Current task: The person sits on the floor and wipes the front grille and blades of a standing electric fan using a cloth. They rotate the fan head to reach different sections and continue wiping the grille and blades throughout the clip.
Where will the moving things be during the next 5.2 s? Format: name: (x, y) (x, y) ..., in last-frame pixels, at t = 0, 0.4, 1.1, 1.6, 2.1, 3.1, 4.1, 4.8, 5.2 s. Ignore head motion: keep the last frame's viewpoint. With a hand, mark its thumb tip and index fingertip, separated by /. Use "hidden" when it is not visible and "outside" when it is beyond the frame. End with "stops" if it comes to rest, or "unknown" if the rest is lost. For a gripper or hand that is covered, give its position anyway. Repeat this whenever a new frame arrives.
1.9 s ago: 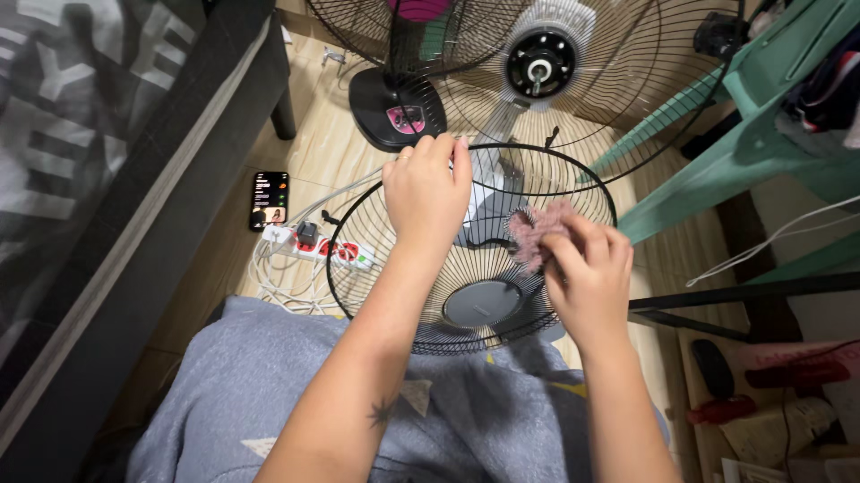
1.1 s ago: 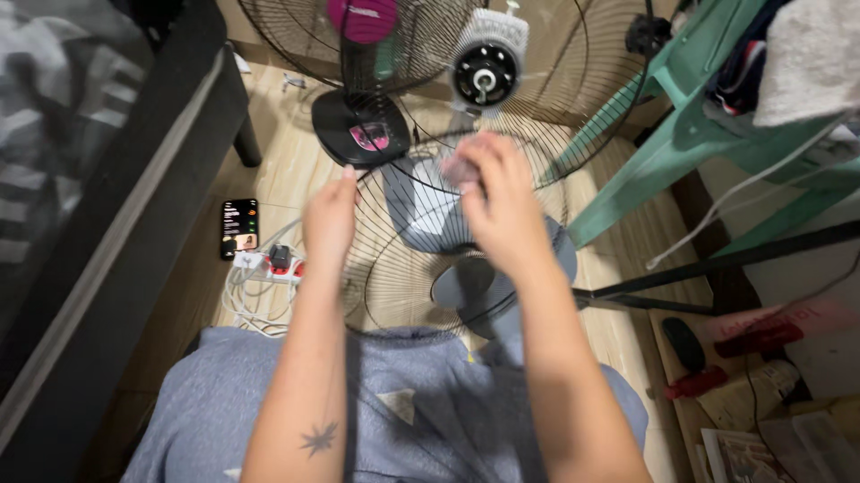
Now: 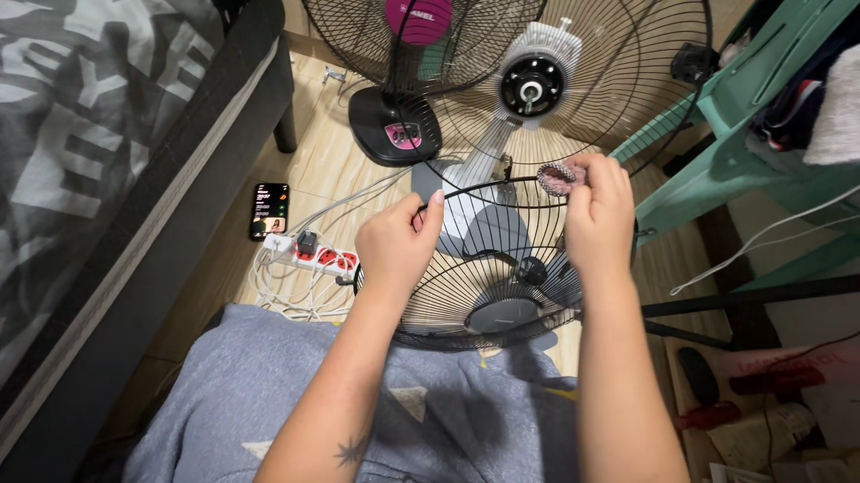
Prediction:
black wire front fan grille: (494, 262) (492, 257) (482, 257) (473, 250) (474, 253) (480, 221) (472, 246) (464, 240) (477, 261)
pink cleaning cloth: (562, 177) (539, 210) (574, 184) (492, 298) (537, 181) (585, 172) (541, 184) (509, 268) (542, 192)
left hand: (442, 194)/(420, 226) (502, 160)/(476, 187) (473, 151)/(452, 186) (448, 140)/(433, 172) (372, 182)/(375, 227) (364, 169)/(381, 210) (368, 184)/(343, 176) (502, 143)/(480, 161) (499, 159)/(483, 184)
right hand: (582, 183)/(569, 164) (534, 249)/(526, 213) (603, 166)/(596, 131) (487, 313)/(482, 294) (531, 174)/(543, 160) (584, 196)/(576, 193) (552, 175)/(543, 149) (507, 281)/(501, 266) (562, 186)/(557, 164)

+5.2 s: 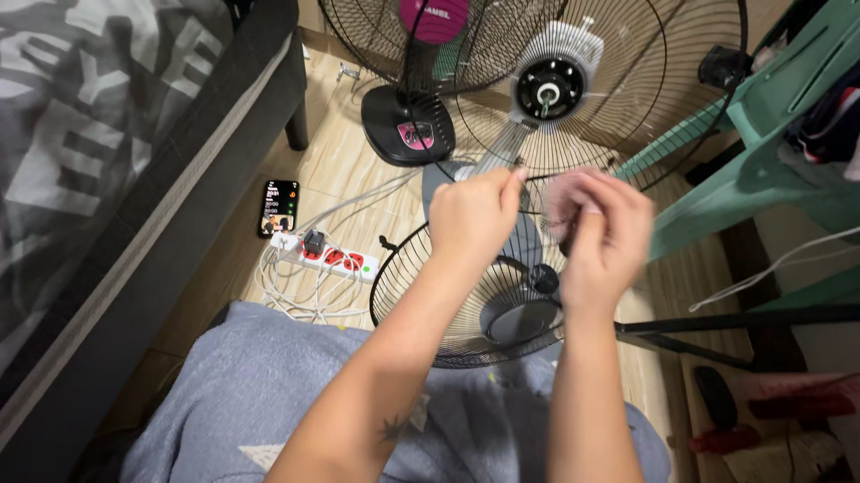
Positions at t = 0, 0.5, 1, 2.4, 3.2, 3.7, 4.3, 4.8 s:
black wire front fan grille: (497, 272) (493, 261) (499, 261) (515, 259) (514, 286) (479, 251) (479, 245) (487, 241)
pink cleaning cloth: (568, 204) (527, 318) (547, 208) (588, 306) (513, 198) (515, 260) (497, 220) (587, 258)
left hand: (524, 169)/(506, 194) (505, 156)/(490, 179) (517, 159)/(499, 179) (431, 177)/(421, 223) (469, 171)/(465, 184) (426, 156)/(415, 181) (410, 153)/(392, 202) (447, 146)/(433, 166)
right hand: (590, 199)/(586, 176) (527, 324)/(526, 310) (527, 228)/(533, 206) (586, 310)/(605, 294) (511, 205)/(515, 188) (520, 283)/(507, 258) (494, 256)/(486, 223) (587, 251)/(610, 249)

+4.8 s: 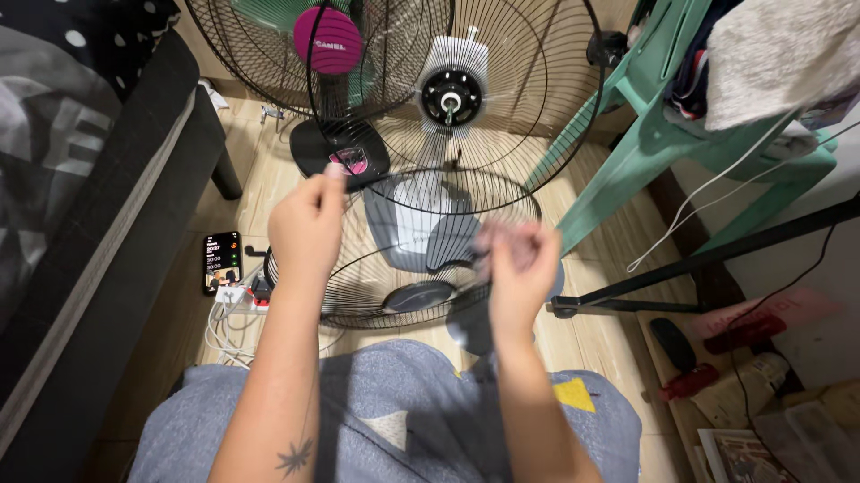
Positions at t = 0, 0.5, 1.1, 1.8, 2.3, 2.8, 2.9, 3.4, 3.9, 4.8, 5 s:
black wire front fan grille: (406, 250) (391, 237) (399, 238) (427, 240) (416, 244) (416, 279) (417, 275) (433, 266) (418, 268) (426, 265) (430, 268)
pink cleaning cloth: (501, 244) (457, 227) (454, 153) (483, 136) (473, 270) (500, 208) (502, 189) (515, 185) (453, 312) (453, 284) (562, 210)
left hand: (343, 171)/(339, 190) (415, 135)/(398, 161) (424, 133)/(409, 155) (404, 130)/(397, 153) (390, 138)/(385, 170) (423, 193)/(411, 225) (422, 194)/(409, 227) (382, 199)/(386, 230) (299, 228)/(312, 261) (296, 231)/(305, 270) (297, 235)/(307, 271)
right hand: (500, 238)/(519, 232) (444, 251)/(445, 228) (433, 185)/(438, 155) (477, 150)/(474, 125) (461, 289)/(464, 272) (489, 208)/(503, 179) (488, 207)/(494, 175) (504, 201)/(521, 164) (463, 328)/(451, 308) (470, 317)/(452, 298) (582, 216)/(595, 191)

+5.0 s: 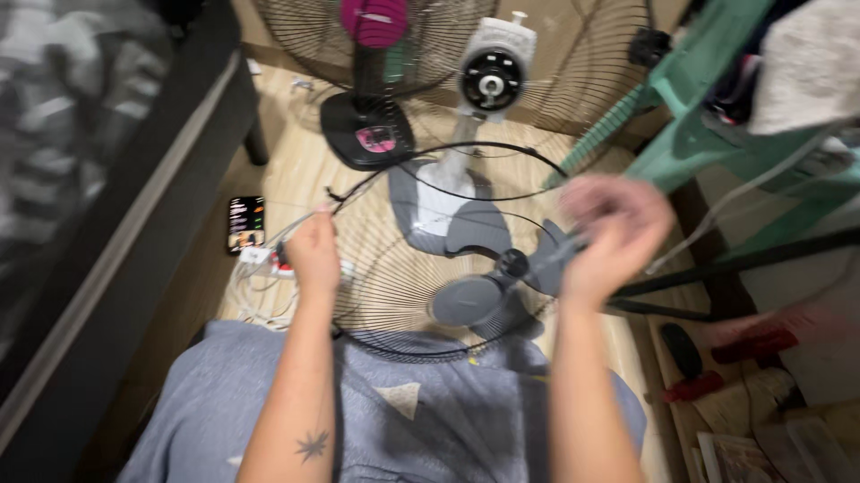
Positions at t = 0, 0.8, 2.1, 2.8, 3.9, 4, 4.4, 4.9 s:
black wire front fan grille: (450, 252) (425, 267) (423, 260) (434, 209) (416, 240) (409, 239) (411, 237) (423, 234)
pink cleaning cloth: (594, 204) (581, 191) (465, 144) (572, 86) (504, 152) (490, 193) (489, 187) (460, 237)
left hand: (322, 206)/(328, 243) (423, 158)/(411, 178) (401, 144)/(383, 178) (383, 102)/(363, 147) (345, 151)/(338, 186) (341, 154)/(334, 191) (330, 154)/(324, 188) (344, 157)/(338, 196)
right hand: (614, 212)/(632, 187) (585, 194)/(595, 175) (456, 188)/(438, 147) (562, 123)/(586, 66) (507, 185)/(499, 152) (488, 229)/(481, 195) (492, 219)/(501, 179) (459, 275)/(446, 235)

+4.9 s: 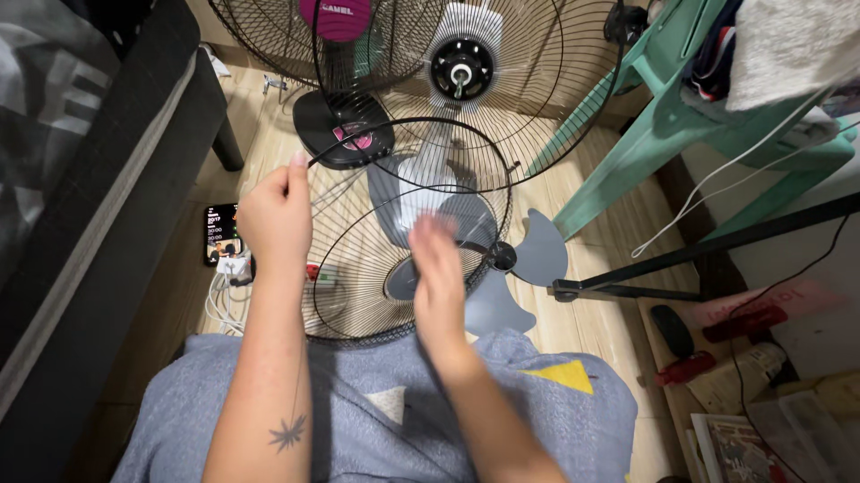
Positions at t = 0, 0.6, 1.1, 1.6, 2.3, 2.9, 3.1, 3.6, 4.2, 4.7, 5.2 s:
black wire front fan grille: (392, 231) (389, 244) (396, 237) (389, 237) (436, 207) (412, 240) (400, 254) (393, 250) (400, 254) stops
pink cleaning cloth: (430, 231) (409, 159) (424, 231) (419, 253) (416, 276) (396, 260) (390, 255) (376, 244) (417, 235) (422, 299) (398, 177)
left hand: (299, 157)/(299, 197) (333, 159)/(324, 199) (325, 161)/(324, 199) (308, 163)/(317, 198) (301, 208)/(324, 246) (257, 240)/(264, 240) (303, 184)/(313, 178) (295, 171)/(314, 199) (309, 180)/(323, 205) (318, 182)/(329, 210) (329, 178)/(329, 215)
right hand: (432, 270)/(414, 230) (420, 202)/(394, 169) (444, 240)/(430, 217) (423, 285)/(397, 258) (435, 270)/(429, 251) (342, 154)/(361, 146) (306, 183)/(302, 151) (384, 275)/(362, 261) (431, 236)/(421, 215) (421, 301)/(412, 285) (412, 215)/(391, 168)

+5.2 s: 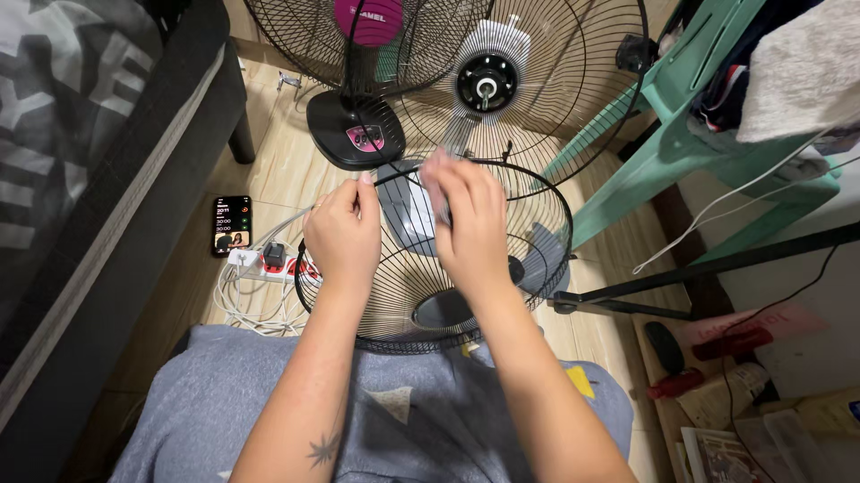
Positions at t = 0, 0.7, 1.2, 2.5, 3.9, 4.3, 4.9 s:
black wire front fan grille: (434, 255) (435, 253) (422, 248) (428, 248) (434, 243) (436, 240) (447, 204)
pink cleaning cloth: (438, 178) (496, 192) (445, 279) (467, 176) (486, 242) (501, 239) (513, 302)
left hand: (369, 175)/(364, 211) (360, 179)/(354, 209) (349, 176)/(350, 184) (388, 167)/(370, 205) (405, 155)/(382, 194) (408, 155)/(378, 198) (300, 180)/(307, 233)
right hand: (446, 216)/(434, 169) (488, 216)/(499, 181) (453, 303)/(438, 271) (465, 203)/(466, 165) (482, 256)/(477, 243) (503, 258)/(507, 238) (520, 302)/(521, 276)

